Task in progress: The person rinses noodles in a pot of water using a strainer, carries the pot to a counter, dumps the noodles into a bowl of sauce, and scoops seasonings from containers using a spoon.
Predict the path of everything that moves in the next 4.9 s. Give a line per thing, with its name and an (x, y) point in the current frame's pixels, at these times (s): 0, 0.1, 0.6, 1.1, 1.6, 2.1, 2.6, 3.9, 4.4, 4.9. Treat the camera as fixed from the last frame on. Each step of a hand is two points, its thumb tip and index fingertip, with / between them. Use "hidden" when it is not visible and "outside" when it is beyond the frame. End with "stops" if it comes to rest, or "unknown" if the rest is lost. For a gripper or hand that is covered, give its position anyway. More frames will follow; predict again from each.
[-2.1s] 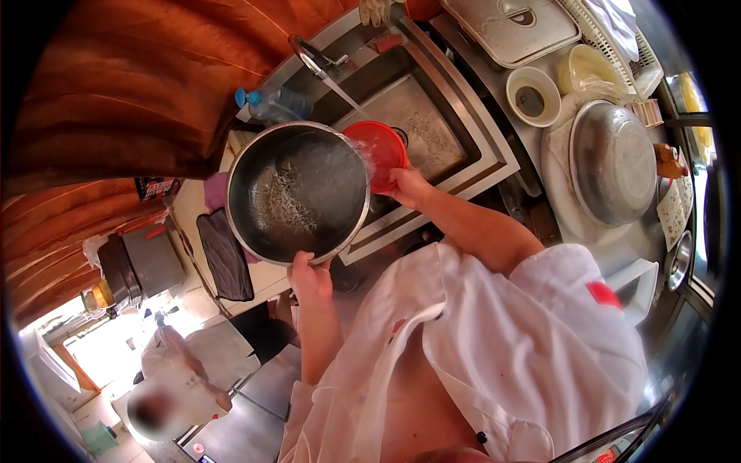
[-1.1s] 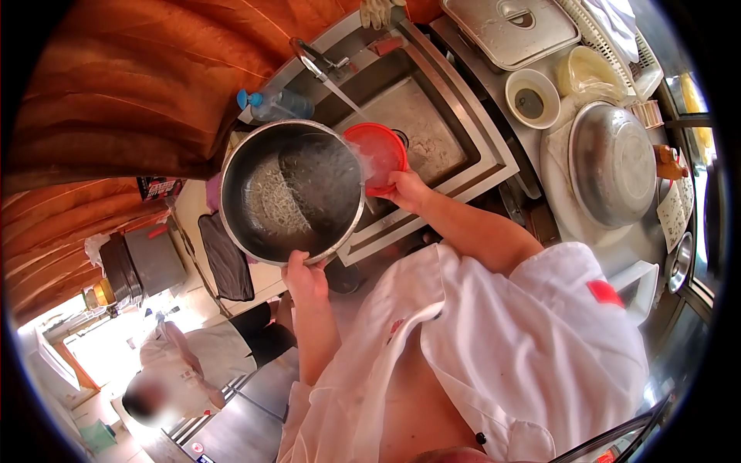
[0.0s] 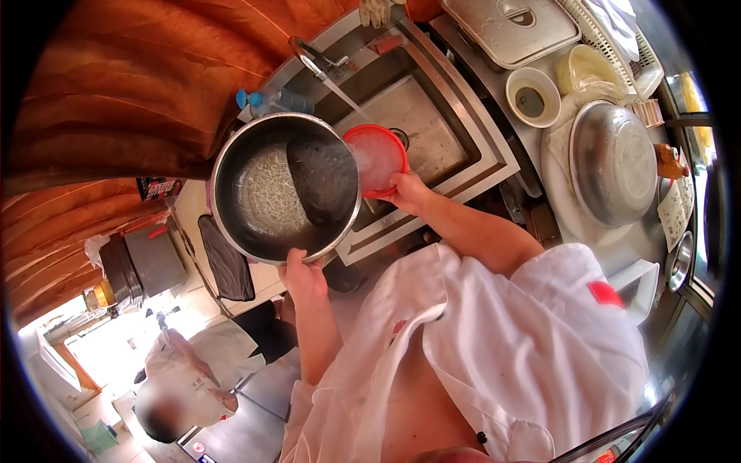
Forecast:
large steel basin: (286, 189) (283, 187) (282, 185) (279, 184) (276, 185) (272, 182) (271, 180) (256, 174) (288, 180) (309, 207)
red plastic strainer: (377, 160) (377, 160) (377, 159) (376, 158) (374, 158) (374, 159) (372, 160) (367, 158) (371, 153) (388, 146)
clump of translucent noodles: (373, 160) (372, 160) (374, 159) (374, 158) (373, 158) (373, 159) (372, 160) (367, 158) (371, 153) (388, 146)
left hand: (302, 249)/(295, 238) (300, 250)/(291, 238) (299, 248)/(289, 236) (297, 247)/(287, 239) (298, 250)/(271, 236) (294, 248)/(269, 235) (294, 247)/(259, 234) (282, 246)/(253, 232) (301, 239)/(260, 233) (317, 260)/(278, 250)
right hand: (388, 183)/(378, 158) (388, 184)/(377, 159) (389, 183)/(378, 161) (390, 183)/(378, 161) (390, 183)/(380, 160) (389, 183)/(383, 155) (388, 184)/(382, 155) (386, 181)/(379, 157) (389, 177)/(382, 152) (406, 171)/(395, 155)

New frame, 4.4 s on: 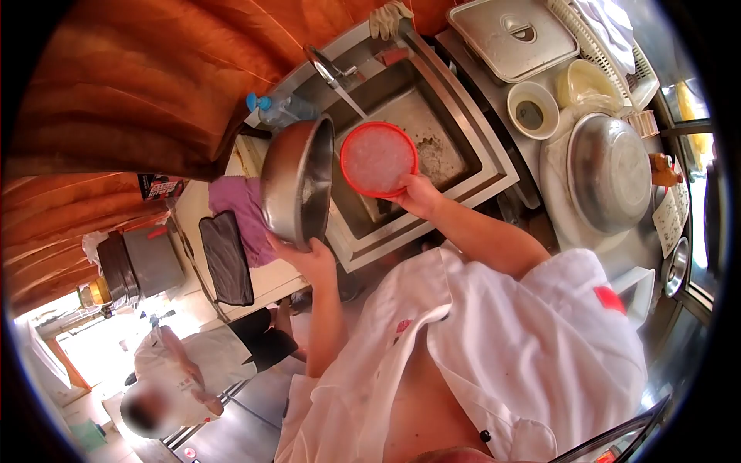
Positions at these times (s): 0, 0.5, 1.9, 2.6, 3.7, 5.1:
large steel basin: (298, 183) (316, 211) (323, 218) (318, 228) (316, 224) (307, 205)
red plastic strainer: (379, 160) (395, 154) (352, 203) (351, 217) (350, 200) (379, 175)
clump of translucent noodles: (379, 160) (395, 154) (351, 203) (350, 217) (350, 201) (378, 175)
left hand: (308, 241)/(267, 234) (323, 264)/(285, 252) (337, 263)/(316, 250) (335, 277)/(323, 264) (347, 274)/(329, 269) (342, 261)/(309, 258)
right hand: (396, 183)/(388, 160) (413, 178)/(401, 163) (374, 220)/(366, 207) (366, 200)/(390, 196) (396, 122)/(386, 121) (408, 177)/(394, 165)

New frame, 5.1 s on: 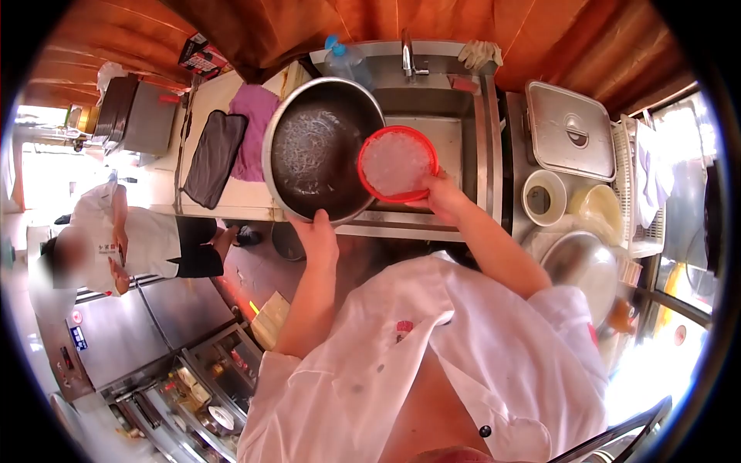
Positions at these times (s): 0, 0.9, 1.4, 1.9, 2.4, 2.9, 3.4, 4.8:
large steel basin: (323, 150) (309, 124) (354, 145) (355, 159) (362, 192) (358, 163) (361, 171) (340, 189)
red plastic strainer: (397, 164) (429, 175) (462, 178) (456, 159) (461, 152) (429, 155) (373, 140) (490, 135)
clump of translucent noodles: (396, 163) (428, 173) (462, 177) (457, 158) (462, 151) (431, 154) (372, 170) (346, 186)
left hand: (323, 213)/(295, 195) (296, 191)/(289, 172) (321, 194)/(296, 160) (318, 201)/(293, 171) (324, 221)/(316, 188) (334, 201)/(324, 180) (342, 211)/(347, 204) (326, 241)/(326, 232)
right hand: (420, 180)/(413, 164) (447, 198)/(444, 182) (475, 206)/(475, 187) (467, 187)/(463, 172) (471, 181)/(463, 166) (445, 182)/(447, 159) (410, 163)/(394, 129) (510, 156)/(518, 138)

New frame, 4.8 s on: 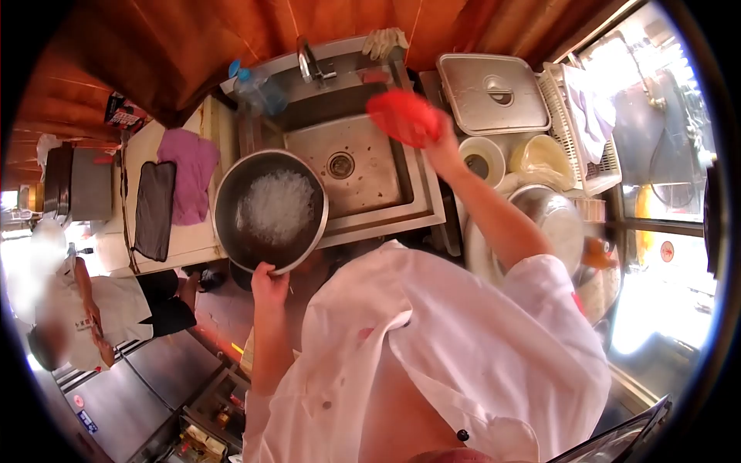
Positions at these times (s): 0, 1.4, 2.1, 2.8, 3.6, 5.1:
large steel basin: (271, 211) outside outside outside outside hidden
clump of translucent noodles: (279, 206) (325, 458) outside outside stops
left hand: (271, 265)/(269, 256) outside outside outside outside outside
right hand: (430, 133)/(434, 112) (249, 432)/(249, 429) outside (234, 459)/(234, 455) (196, 442)/(192, 434) (201, 445)/(200, 442)

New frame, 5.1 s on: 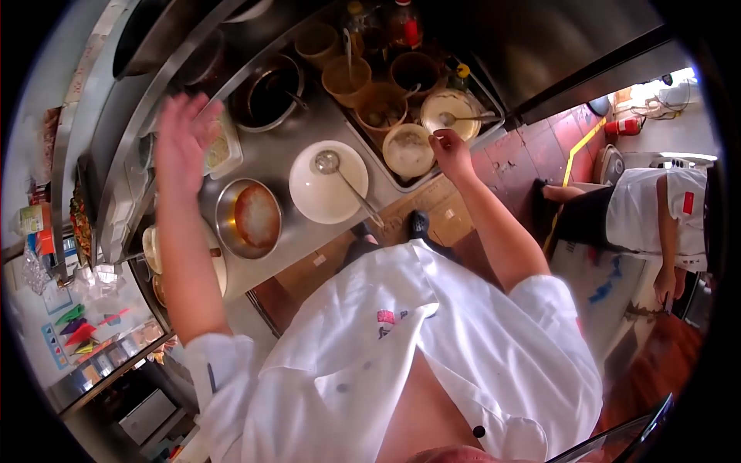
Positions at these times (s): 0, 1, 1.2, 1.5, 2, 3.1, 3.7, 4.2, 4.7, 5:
clump of translucent noodles: (257, 216) (260, 218) (255, 227) (273, 236) (291, 231) (320, 206) (315, 209) (270, 254) (254, 240) (252, 235)
steel bowl of red sauce: (248, 219) (251, 220) (246, 231) (260, 240) (277, 234) (312, 204) (301, 215) (263, 255) (257, 237) (252, 231)
small metal seasoning spoon: (461, 118) (461, 114) (467, 117) (429, 150) (417, 163) (346, 187) (470, 121) (462, 130) hidden hidden
left hand: (174, 105)/(193, 100) (269, 250)/(272, 237) (265, 267)/(266, 252) (277, 284)/(277, 274) (288, 282)/(286, 274) (309, 255)/(309, 243) (307, 268)/(309, 258) (275, 291)/(277, 279) (250, 279)/(252, 268) (241, 277)/(245, 264)
right hand: (433, 138)/(438, 133) (472, 125)/(470, 119) (489, 126)/(487, 121) (452, 151)/(451, 148) (434, 154)/(435, 154) (394, 188)/(389, 182) (486, 124)/(498, 113) (375, 202)/(386, 196) (433, 215)/(438, 206) (288, 269)/(290, 262)

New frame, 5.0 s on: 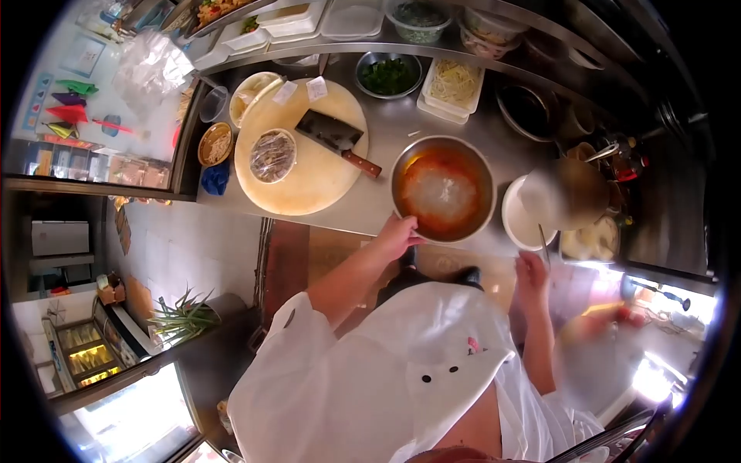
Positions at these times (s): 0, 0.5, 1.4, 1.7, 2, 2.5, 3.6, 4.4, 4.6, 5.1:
cleaver with wooden handle: (335, 135) (335, 135) (332, 133) (334, 122) (332, 115) stops
small plastic-wrapped bowl of food: (272, 156) (272, 156) (272, 156) (272, 156) (272, 156) (272, 156) (255, 116) stops
left hand: (414, 224)/(418, 213) (411, 222)/(416, 215) (363, 174)/(363, 157) (386, 136)/(379, 127) (383, 116)/(379, 107) (282, 175)/(279, 171) (324, 288)/(320, 285) (300, 190)/(301, 193) (290, 195)/(295, 197) (273, 246)/(279, 246)
right hand: (522, 263)/(522, 257) (473, 210)/(473, 202) (496, 250)/(496, 244) (493, 248)/(494, 242) (502, 243)/(502, 238) (478, 202)/(477, 196) (297, 192)/(287, 177) (304, 182)/(296, 167) stops

